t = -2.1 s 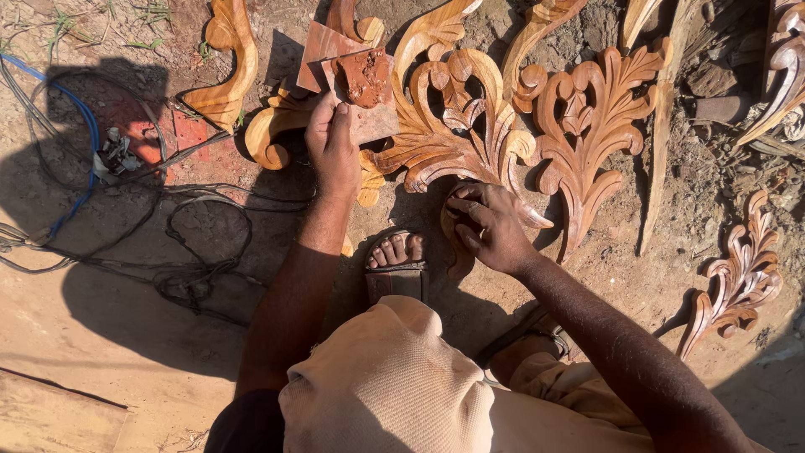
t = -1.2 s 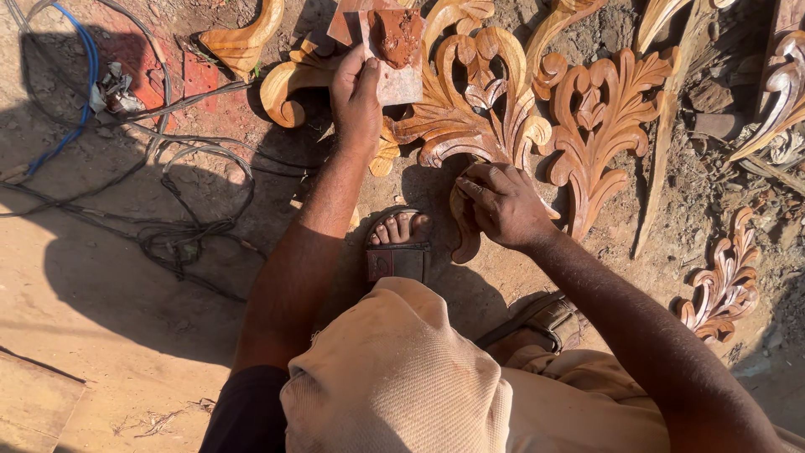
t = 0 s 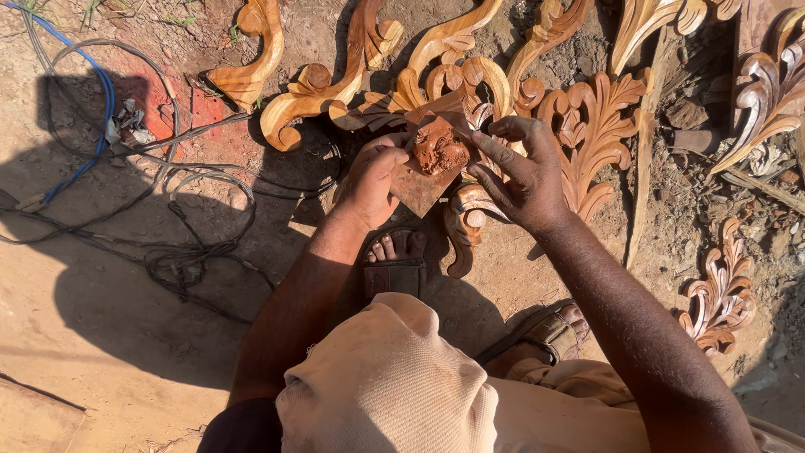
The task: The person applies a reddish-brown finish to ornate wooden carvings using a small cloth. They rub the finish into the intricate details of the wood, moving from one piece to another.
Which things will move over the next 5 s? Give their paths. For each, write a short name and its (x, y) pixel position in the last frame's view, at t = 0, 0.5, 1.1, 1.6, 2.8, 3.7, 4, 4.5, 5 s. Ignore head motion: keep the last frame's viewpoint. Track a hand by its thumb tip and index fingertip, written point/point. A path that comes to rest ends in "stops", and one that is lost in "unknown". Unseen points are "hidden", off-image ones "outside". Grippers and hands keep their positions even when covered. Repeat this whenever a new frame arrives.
square palette with reddish-brown paste: (434, 156) (423, 123) (396, 85) (398, 88) (400, 82) (399, 85) stops
left hand: (399, 154)/(394, 160) (391, 132)/(391, 125) (375, 94)/(384, 81) (377, 95)/(388, 82) (379, 91)/(385, 76) (378, 92)/(385, 79) (380, 93)/(390, 86) (380, 95)/(391, 87) (378, 95)/(387, 81)
right hand: (468, 170)/(472, 133) (470, 181)/(484, 164) (464, 222)/(458, 206) (468, 222)/(442, 209) (464, 224)/(449, 206) (461, 231)/(452, 213) (455, 234)/(448, 202) (456, 233)/(448, 197) (460, 221)/(455, 201)

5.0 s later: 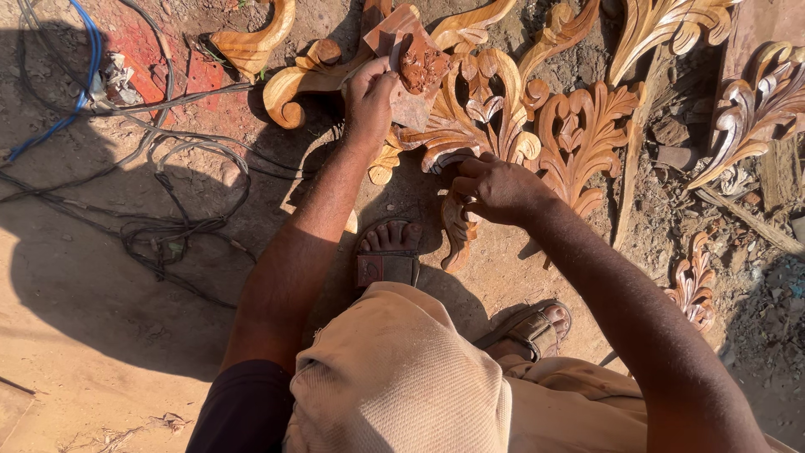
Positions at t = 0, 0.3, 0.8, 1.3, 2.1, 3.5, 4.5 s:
square palette with reddish-brown paste: (414, 70) (413, 66) (407, 65) (403, 60) stops
left hand: (393, 75)/(403, 62) (394, 71)/(405, 64) (388, 69)/(399, 58) (381, 67)/(391, 51) stops
right hand: (466, 210)/(462, 190) (468, 215)/(458, 179) (472, 217)/(467, 185) (467, 233)/(463, 189) (463, 236)/(461, 196) (455, 227)/(456, 194) (456, 231)/(455, 196)

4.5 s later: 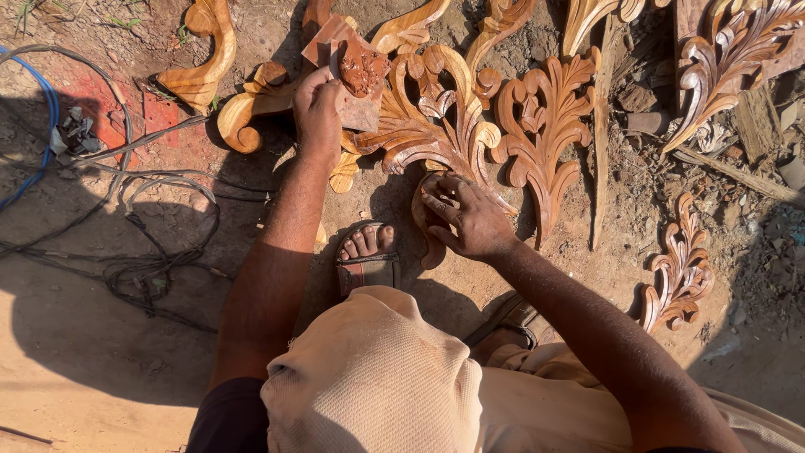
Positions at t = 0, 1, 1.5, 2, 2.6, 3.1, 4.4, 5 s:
square palette with reddish-brown paste: (353, 73) (338, 72) (337, 72) (349, 75) (355, 83) (394, 127) (384, 57) (405, 31)
left hand: (333, 83)/(342, 69) (317, 81)/(328, 64) (317, 81)/(330, 64) (326, 83)/(339, 68) (335, 93)/(346, 81) (366, 125)/(372, 118) (361, 59)/(370, 44) (391, 33)/(403, 16)
right hand: (434, 231)/(427, 197) (451, 224)/(456, 187) (446, 210)/(453, 180) (435, 206)/(438, 166) (433, 209)/(433, 172) (431, 160)/(439, 107) (530, 195)/(550, 189) (491, 185)/(495, 181)

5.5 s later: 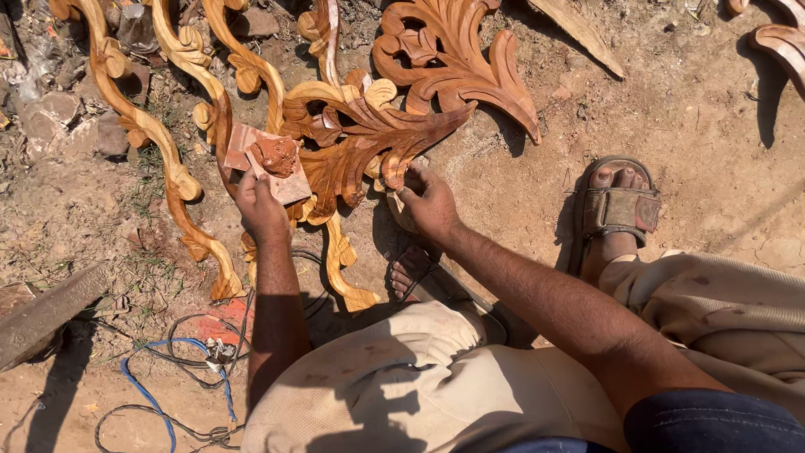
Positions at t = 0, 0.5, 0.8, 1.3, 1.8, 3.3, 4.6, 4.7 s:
square palette with reddish-brown paste: (270, 162) (272, 165) (270, 166) (270, 166) (271, 167) (269, 170) (242, 209) (246, 209)
large two-tone carved wooden leaf: (358, 141) (358, 141) (358, 141) (358, 141) (358, 141) (358, 141) (346, 148) (346, 152)
left hand: (264, 179)/(260, 163) (264, 182)/(260, 165) (263, 182)/(260, 164) (262, 182)/(259, 166) (264, 183)/(258, 166) (262, 184)/(262, 169) (236, 230)/(231, 218) (241, 231)/(237, 218)
right hand: (400, 193)/(412, 167) (398, 195)/(407, 161) (399, 193)/(409, 157) (398, 181)/(408, 144) (396, 178)/(405, 143) (402, 179)/(402, 155) (422, 144)/(399, 92) (427, 145)/(402, 90)

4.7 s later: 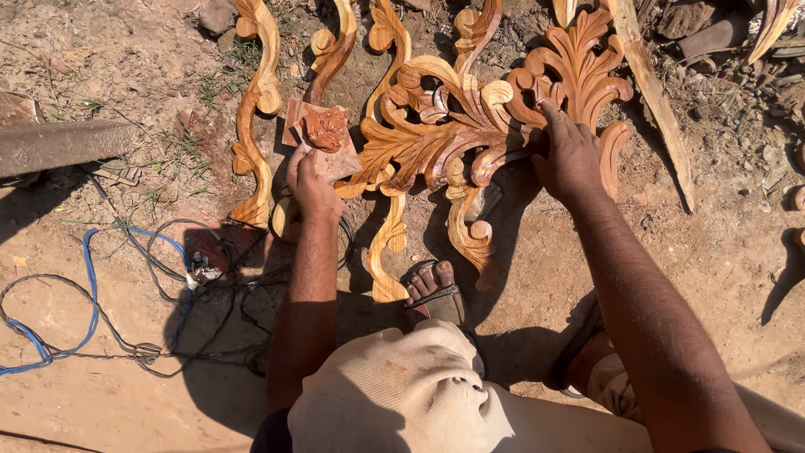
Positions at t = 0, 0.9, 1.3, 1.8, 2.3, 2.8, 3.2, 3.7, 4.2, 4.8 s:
square palette with reddish-brown paste: (322, 137) (355, 166) (351, 174) (394, 204) (191, 95) (288, 40) (299, 43) (302, 40) stops
large two-tone carved wooden leaf: (443, 132) (465, 139) (469, 138) (519, 129) (349, 158) (366, 162) (370, 169) (376, 174) stops
left hand: (309, 156)/(306, 142) (341, 184)/(345, 169) (338, 192)/(337, 177) (379, 220)/(386, 193) (191, 127)/(180, 115) (259, 45)/(272, 41) (256, 32)/(278, 49) (257, 34)/(286, 52) (274, 39)/(294, 56) (270, 41)/(288, 46)
right hand: (536, 163)/(546, 104) (461, 235)/(474, 193) (463, 216)/(483, 187) (532, 186)/(569, 157) (445, 238)/(437, 208) (438, 234)/(425, 212) (430, 237)/(430, 210) (438, 232)/(432, 213) (443, 237)/(423, 217) (451, 251)/(428, 229)

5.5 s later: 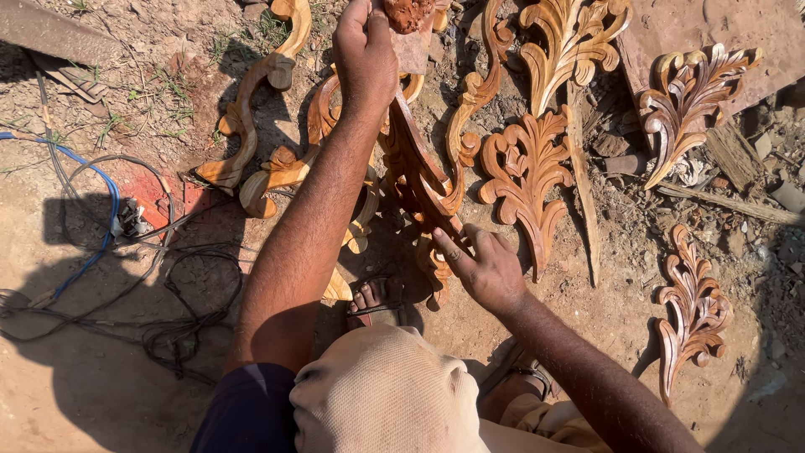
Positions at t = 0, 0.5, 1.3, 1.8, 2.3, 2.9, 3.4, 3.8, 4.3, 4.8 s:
square palette with reddish-brown paste: (407, 23) (406, 18) (397, 12) outside (299, 151) (392, 261) (393, 260) (375, 223) (419, 207) (421, 205)
large two-tone carved wooden leaf: (415, 174) (414, 172) (415, 169) (417, 174) (425, 230) (454, 218) stops
left hand: (374, 14)/(388, 22) (370, 12)/(381, 22) (362, 10)/outside (340, 9)/outside (278, 179)/(274, 163) (368, 256)/(370, 245) (371, 262)/(388, 247) (352, 231)/(354, 222) (401, 212)/(407, 203) (402, 211)/(406, 200)
right hand: (454, 256)/(443, 228) (452, 256)/(459, 228) (450, 250)/(467, 227) (467, 241)/(499, 204) (477, 228)/(485, 180) (426, 284)/(433, 248) (426, 276)/(431, 256) (476, 240)/(483, 234) (473, 240)/(489, 225) (473, 242)/(484, 224)

